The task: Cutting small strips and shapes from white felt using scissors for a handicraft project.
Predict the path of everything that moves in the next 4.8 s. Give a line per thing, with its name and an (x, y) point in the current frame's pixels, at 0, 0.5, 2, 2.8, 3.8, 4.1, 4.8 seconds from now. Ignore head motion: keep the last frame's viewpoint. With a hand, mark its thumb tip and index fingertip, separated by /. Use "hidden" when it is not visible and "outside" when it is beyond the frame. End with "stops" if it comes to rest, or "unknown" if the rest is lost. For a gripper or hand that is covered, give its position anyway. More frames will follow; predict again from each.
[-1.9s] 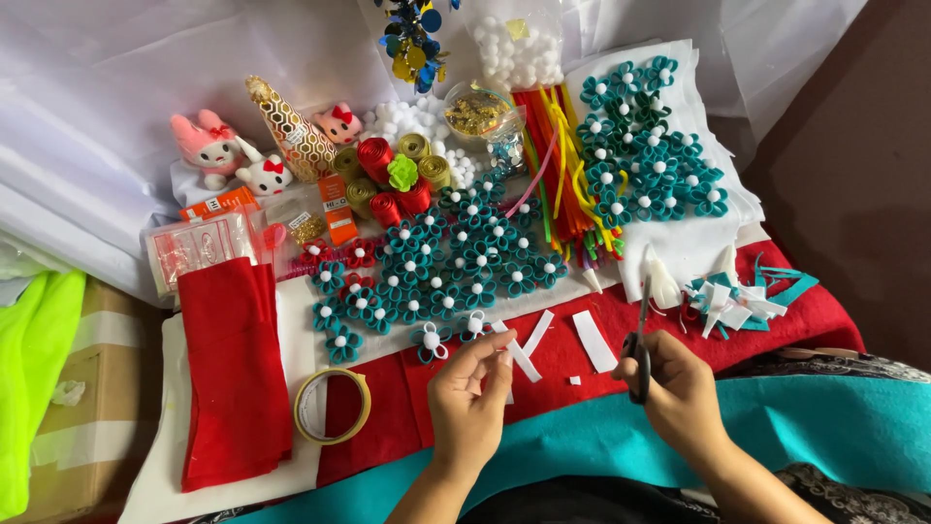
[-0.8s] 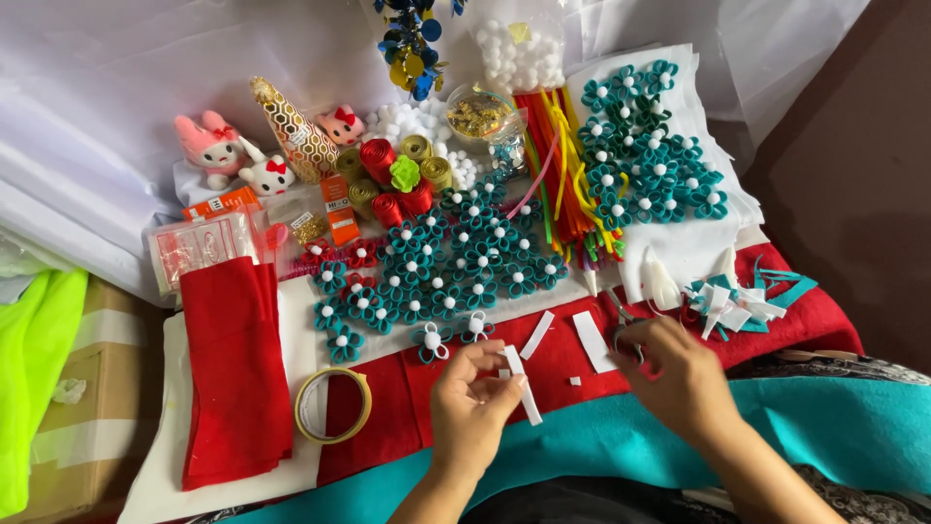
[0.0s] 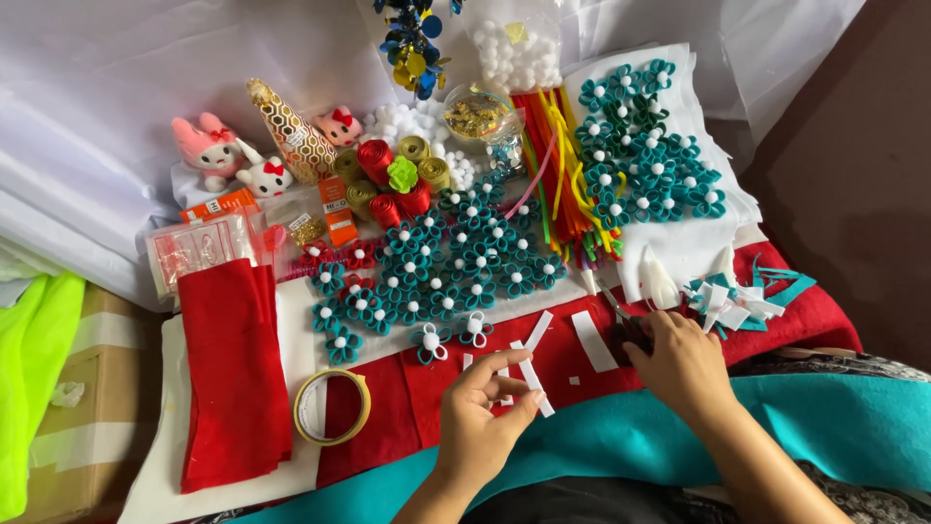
narrow white felt strip: (532, 380) (552, 395) (561, 404) (558, 409) (553, 407) (556, 396) (555, 389)
left hand: (543, 396)/(531, 355) (542, 402)/(545, 364) (564, 408)/(559, 405) (583, 439)/(557, 388) (560, 412)/(553, 402) (562, 402)/(559, 400) (546, 398)/(547, 385)
right hand: (626, 347)/(647, 331) (566, 413)/(563, 395) (576, 403)/(562, 402) (570, 404)/(566, 402) (565, 407)/(565, 401) (572, 409)/(567, 386) (568, 403)/(570, 381)

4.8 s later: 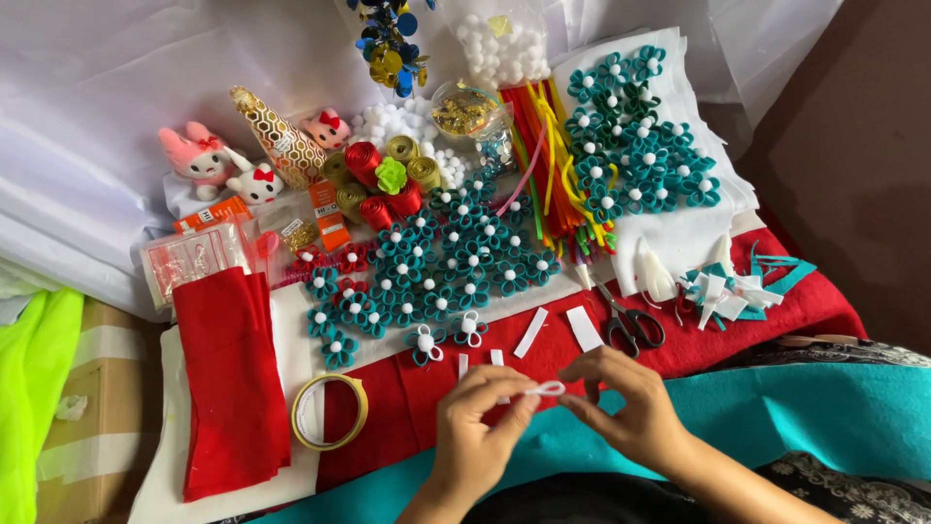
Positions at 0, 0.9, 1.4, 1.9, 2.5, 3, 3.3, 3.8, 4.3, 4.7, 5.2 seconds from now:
narrow white felt strip: (545, 389) (512, 385) (538, 385) stops
narrow white felt strip: (496, 358) (496, 358) (496, 358) (496, 358) (496, 358) (496, 358) (496, 358) (496, 358) (496, 358) (492, 377) (492, 386)
left hand: (537, 398)/(538, 384) (504, 392)/(503, 382) (519, 393)/(516, 386) (519, 410)/(478, 380) (499, 399)/(470, 370) (500, 398)/(473, 372) (500, 397)/(474, 376) (451, 397)/(452, 384) (505, 397)/(481, 394) stops
right hand: (560, 401)/(561, 380) (551, 398)/(552, 366) (541, 388)/(538, 384) (541, 398)/(538, 351) (542, 386)/(547, 358) (599, 327)/(584, 331) (593, 330)/(590, 367) (571, 345)/(571, 341) (565, 353)/(563, 349) (552, 373)/(546, 362) (504, 372)/(508, 365)

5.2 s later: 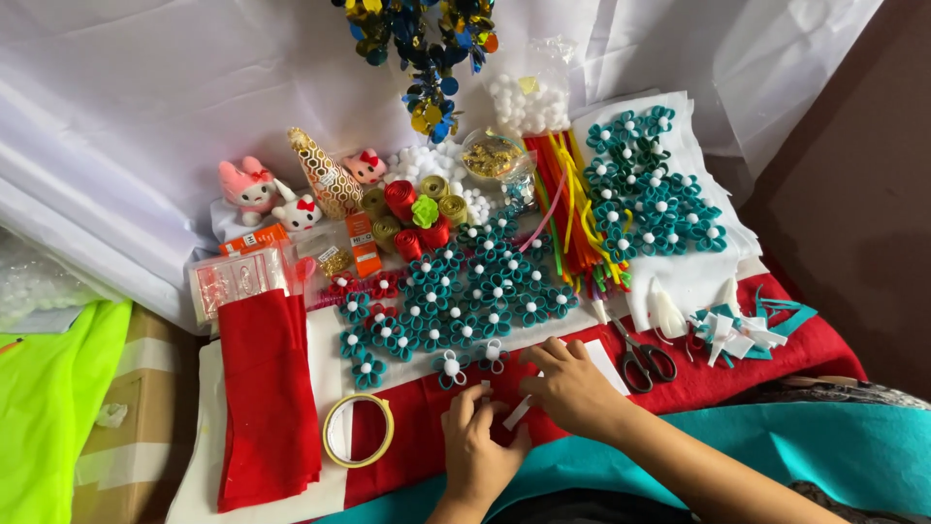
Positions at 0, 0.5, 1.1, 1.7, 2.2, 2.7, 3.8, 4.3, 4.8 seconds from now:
narrow white felt strip: (518, 412) (518, 406) (550, 367) (550, 363) (543, 377) (540, 377) (535, 377) (540, 374) (552, 365)
narrow white felt strip: (553, 361) (553, 361) (553, 361) (553, 361) (547, 379) (541, 379) (536, 379) (540, 375) (552, 365)
left hand: (521, 424)/(508, 414) (519, 410)/(509, 411) (502, 415)/(497, 402) stops
right hand: (526, 400)/(529, 393) (527, 394)/(525, 396) (565, 349)/(555, 349) (580, 326)/(563, 324) (550, 365)/(535, 364) (540, 376)/(538, 373) (539, 377)/(532, 371) (545, 375)/(535, 360) (598, 318)/(596, 308)

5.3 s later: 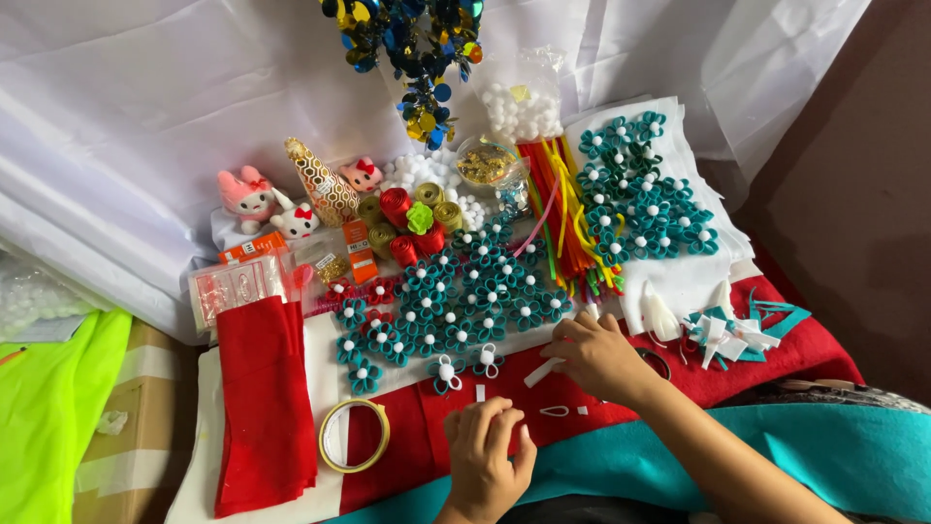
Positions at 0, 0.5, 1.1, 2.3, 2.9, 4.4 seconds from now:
left hand: (523, 428)/(520, 417) (539, 399)/(526, 363) (534, 393)/(529, 365) (540, 394)/(529, 364) (549, 391)/(529, 361) (540, 380)/(544, 372)
right hand: (556, 365)/(546, 353) (562, 366)/(556, 365) (549, 381)/(544, 376) (544, 381)/(540, 380) (554, 375)/(552, 370) (639, 370)/(656, 368)

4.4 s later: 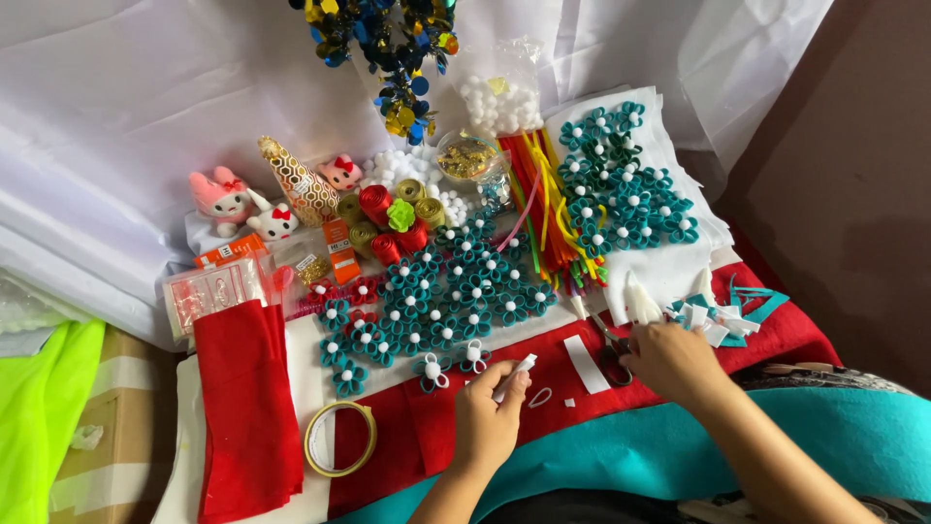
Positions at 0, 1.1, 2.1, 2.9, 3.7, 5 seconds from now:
black-handled scissors: (614, 348) (589, 413) (592, 408) (594, 349) (556, 379) (584, 351)
narrow white felt strip: (516, 374) (545, 373) (553, 370) (527, 371) (458, 395) (433, 389)
narrow white felt strip: (516, 374) (545, 373) (553, 370) (527, 371) (458, 395) (433, 389)
left hand: (525, 375)/(529, 367) (538, 378)/(553, 381) (546, 371)/(560, 379) (526, 369)/(540, 371) (463, 394)/(468, 385) (432, 379)/(441, 384)
right hand: (624, 360)/(640, 358) (574, 427)/(605, 435) (576, 429)/(605, 439) (578, 368)/(598, 353) (565, 393)/(569, 371) (577, 365)/(572, 340)

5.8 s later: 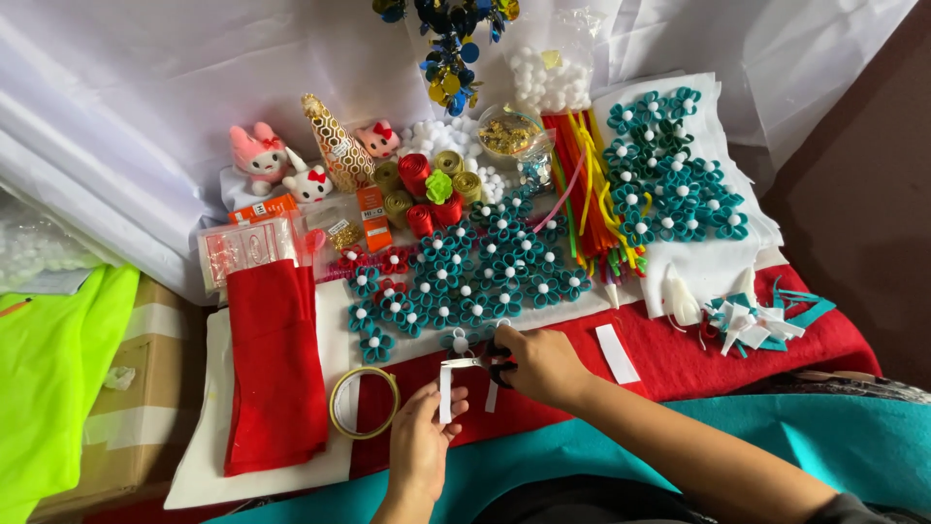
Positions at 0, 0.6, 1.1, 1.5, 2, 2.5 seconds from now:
black-handled scissors: (489, 361) (495, 368) (499, 378) (502, 373) (505, 367) (539, 362)
narrow white felt strip: (445, 393) (450, 391) (480, 387) (486, 390) (489, 385) (499, 380)
narrow white felt strip: (445, 393) (450, 391) (480, 387) (486, 390) (489, 385) (499, 380)
narrow white felt strip: (492, 397) (492, 397) (493, 399) (493, 399) (497, 392) (510, 386)
left hand: (434, 396)/(449, 377) (436, 386)/(454, 372) (460, 389)/(483, 379) (470, 390)/(494, 381) (487, 400)/(508, 372) (484, 402)/(492, 365)
right hand: (503, 369)/(503, 344) (509, 375)/(506, 351) (511, 388)/(510, 359) (515, 383)/(514, 356) (516, 377)/(517, 351) (514, 380)/(533, 356)

